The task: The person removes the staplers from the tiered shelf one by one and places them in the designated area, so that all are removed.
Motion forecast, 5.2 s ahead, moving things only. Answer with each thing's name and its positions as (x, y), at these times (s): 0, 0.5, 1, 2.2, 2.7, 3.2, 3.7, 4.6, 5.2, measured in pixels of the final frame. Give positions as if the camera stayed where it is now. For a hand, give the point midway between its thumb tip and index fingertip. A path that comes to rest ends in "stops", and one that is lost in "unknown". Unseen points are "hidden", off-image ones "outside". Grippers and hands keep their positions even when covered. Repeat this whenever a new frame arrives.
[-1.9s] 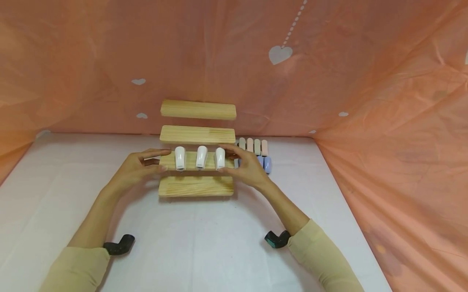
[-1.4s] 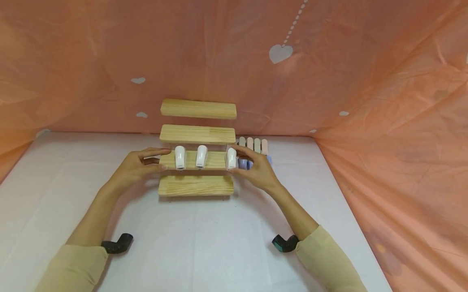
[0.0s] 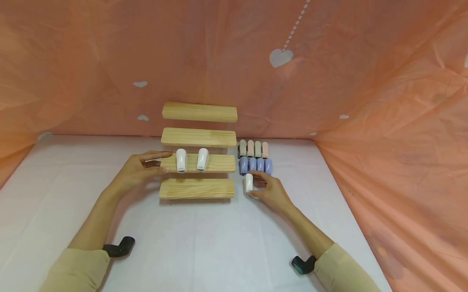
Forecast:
white mini stapler: (202, 159) (202, 159) (202, 159) (202, 159) (202, 159) (202, 159) (202, 159) (223, 158) (242, 161)
right hand: (245, 183) (245, 184) (249, 179) (225, 162) (208, 160) (197, 160) (197, 159) (217, 158) (237, 161)

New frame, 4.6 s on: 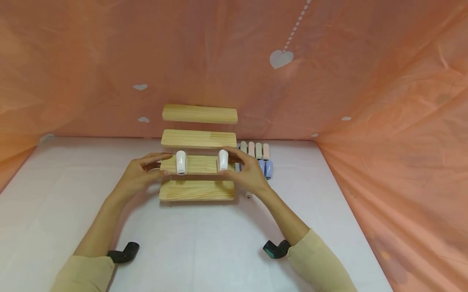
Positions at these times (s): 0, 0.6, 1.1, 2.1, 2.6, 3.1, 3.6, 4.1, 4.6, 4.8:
white mini stapler: (223, 160) (242, 163) (255, 170) (259, 186) stops
right hand: (217, 160) (237, 163) (252, 170) (255, 185) (254, 186) (257, 183) (251, 172) (233, 168) (208, 165) (202, 163)

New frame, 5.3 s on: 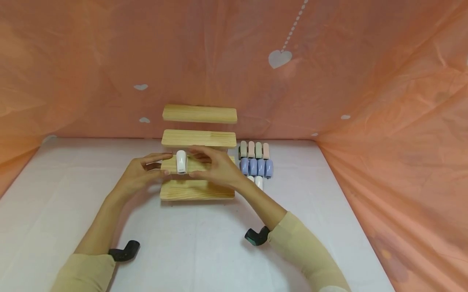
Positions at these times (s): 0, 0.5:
right hand: (186, 162) (176, 163)

